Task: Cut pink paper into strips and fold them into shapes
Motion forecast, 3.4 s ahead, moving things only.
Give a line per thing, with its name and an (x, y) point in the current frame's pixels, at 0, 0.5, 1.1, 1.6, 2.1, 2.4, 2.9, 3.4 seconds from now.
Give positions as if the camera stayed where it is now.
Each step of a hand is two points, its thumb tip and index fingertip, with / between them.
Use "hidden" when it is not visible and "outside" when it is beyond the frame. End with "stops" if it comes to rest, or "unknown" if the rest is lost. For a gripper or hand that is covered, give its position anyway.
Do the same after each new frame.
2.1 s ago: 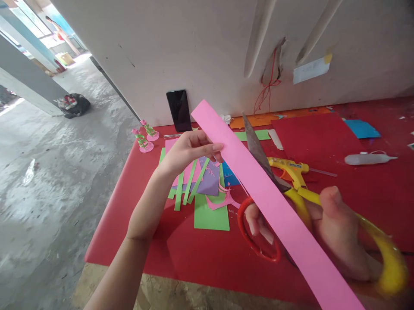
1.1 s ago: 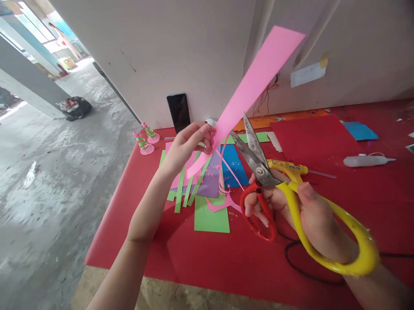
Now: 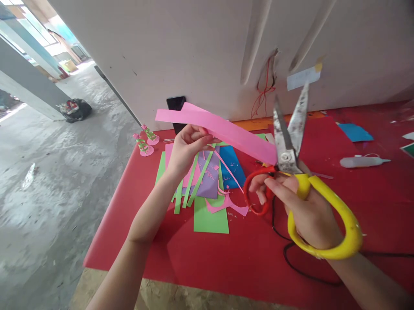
scissors with yellow and red handles: (291, 172) (308, 164) (312, 175) (270, 189) (266, 199) (274, 200) (272, 198) (272, 202)
pink paper strip: (223, 131) (228, 140) (233, 133) (163, 105) (178, 109) (169, 107) (187, 114) (184, 115)
left hand: (211, 136)/(202, 134) (224, 149)/(217, 143) (251, 158)/(237, 173) (176, 111)/(182, 125) (189, 118)/(192, 130) (178, 111)/(183, 128) (202, 127)/(198, 144) (201, 126)/(192, 149)
right hand: (263, 174)/(264, 195) (271, 170)/(273, 173) (257, 180)/(283, 169) (271, 204)/(256, 221) (260, 200)/(247, 217) (263, 201)/(256, 225) (262, 197)/(260, 232) (269, 203)/(252, 220)

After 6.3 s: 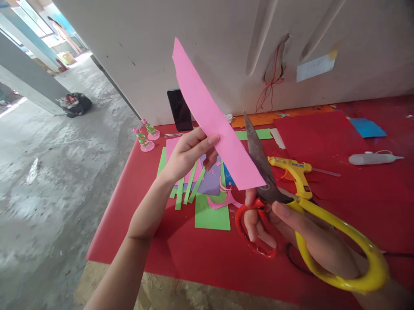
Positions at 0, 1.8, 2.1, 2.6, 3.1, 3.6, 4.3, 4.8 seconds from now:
scissors with yellow and red handles: hidden (269, 197) (267, 196) (264, 195) (261, 193) (266, 192) (279, 194) (283, 196)
pink paper strip: (213, 122) (221, 119) (214, 107) (219, 120) (209, 117) (223, 123) (234, 134) (234, 134)
left hand: (220, 134)/(212, 148) (221, 131)/(221, 137) (221, 132)/(223, 134) (221, 132)/(222, 135) (210, 123)/(211, 130) (225, 137)/(228, 139) (239, 148)/(241, 150) (239, 151)/(244, 151)

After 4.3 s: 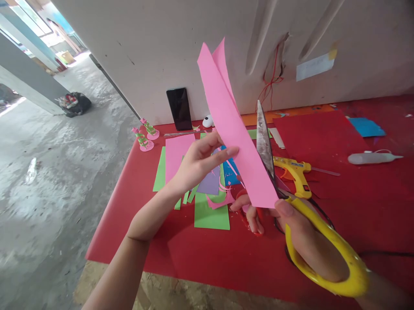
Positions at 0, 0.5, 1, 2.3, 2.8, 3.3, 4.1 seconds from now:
scissors with yellow and red handles: (278, 194) (282, 196) (281, 201) (333, 143) (304, 144) (305, 153) (305, 153)
pink paper strip: (233, 133) (233, 134) (230, 129) (209, 113) (223, 149) (262, 181) (255, 179)
pink paper strip: hidden hidden hidden (223, 126) (235, 154) (255, 199) (258, 185)
left hand: (238, 148)/(240, 149) (238, 150)/(243, 151) (237, 150)/(246, 147) (208, 130)/(209, 133) (217, 147)/(216, 151) (237, 194)/(231, 192) (253, 194)/(248, 202)
right hand: (261, 196)/(257, 229) (288, 201)/(253, 222) (270, 199)/(260, 232) (303, 148)/(311, 140) (302, 137)/(305, 131) (289, 141)/(266, 153) (240, 176)/(236, 175)

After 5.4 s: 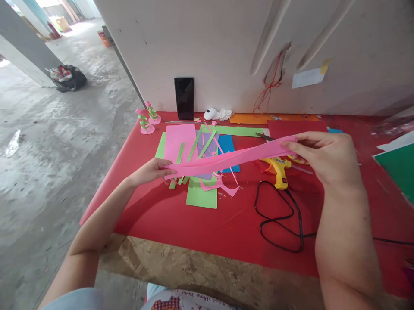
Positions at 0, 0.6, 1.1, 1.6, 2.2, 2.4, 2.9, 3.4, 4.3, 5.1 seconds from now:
pink paper strip: (232, 158) (234, 139) (225, 130) (221, 137) (255, 169) (259, 173) (248, 162) (252, 168) (261, 180) (252, 191)
pink paper strip: (226, 164) (187, 156) (186, 146) stops
left hand: (180, 173)/(176, 177) (168, 145)/(168, 142) (246, 172)/(250, 154) (233, 161)/(232, 144) (260, 179)/(264, 160) (263, 183)/(266, 166) (245, 165)/(246, 164) (258, 181)/(265, 158) (247, 174)/(262, 173) (264, 198)/(259, 200)
right hand: (282, 144)/(281, 143) (287, 137)/(285, 137) (275, 169)/(271, 161) (273, 163)/(260, 151) (277, 172)/(270, 148) (271, 174)/(265, 156) (282, 170)/(278, 155) (283, 175)/(276, 157) (263, 186)/(258, 191) (265, 191)/(271, 195)

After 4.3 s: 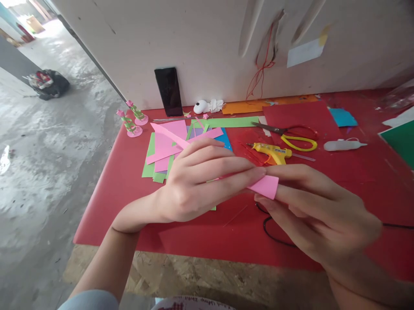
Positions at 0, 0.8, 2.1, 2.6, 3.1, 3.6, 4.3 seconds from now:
pink paper strip: (259, 184) (249, 200) (218, 224) (216, 224) (210, 226) (225, 232) (230, 221)
left hand: (241, 178)/(259, 176) (263, 208)/(258, 210) (258, 190)/(257, 201) (259, 190)/(246, 194) (252, 176)/(231, 186) (254, 166)/(227, 177) (251, 168)/(236, 184)
right hand: (262, 190)/(256, 199) (265, 198)/(271, 206) (257, 183)/(262, 196) (259, 185)/(265, 201) (244, 179)/(250, 191) (245, 172)/(253, 184) (261, 165)/(264, 177)

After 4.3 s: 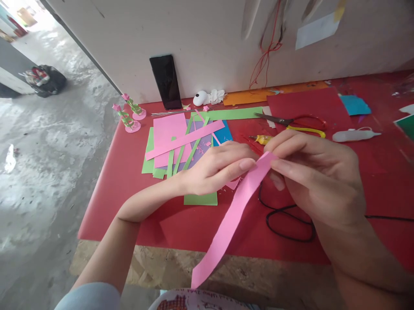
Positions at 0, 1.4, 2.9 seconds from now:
pink paper strip: (231, 220) (213, 225) (208, 230)
left hand: (254, 163)/(237, 180) (255, 180)/(244, 200) (254, 186)/(246, 208)
right hand: (265, 159)/(269, 172) (253, 171)/(255, 173) (257, 174)/(262, 183)

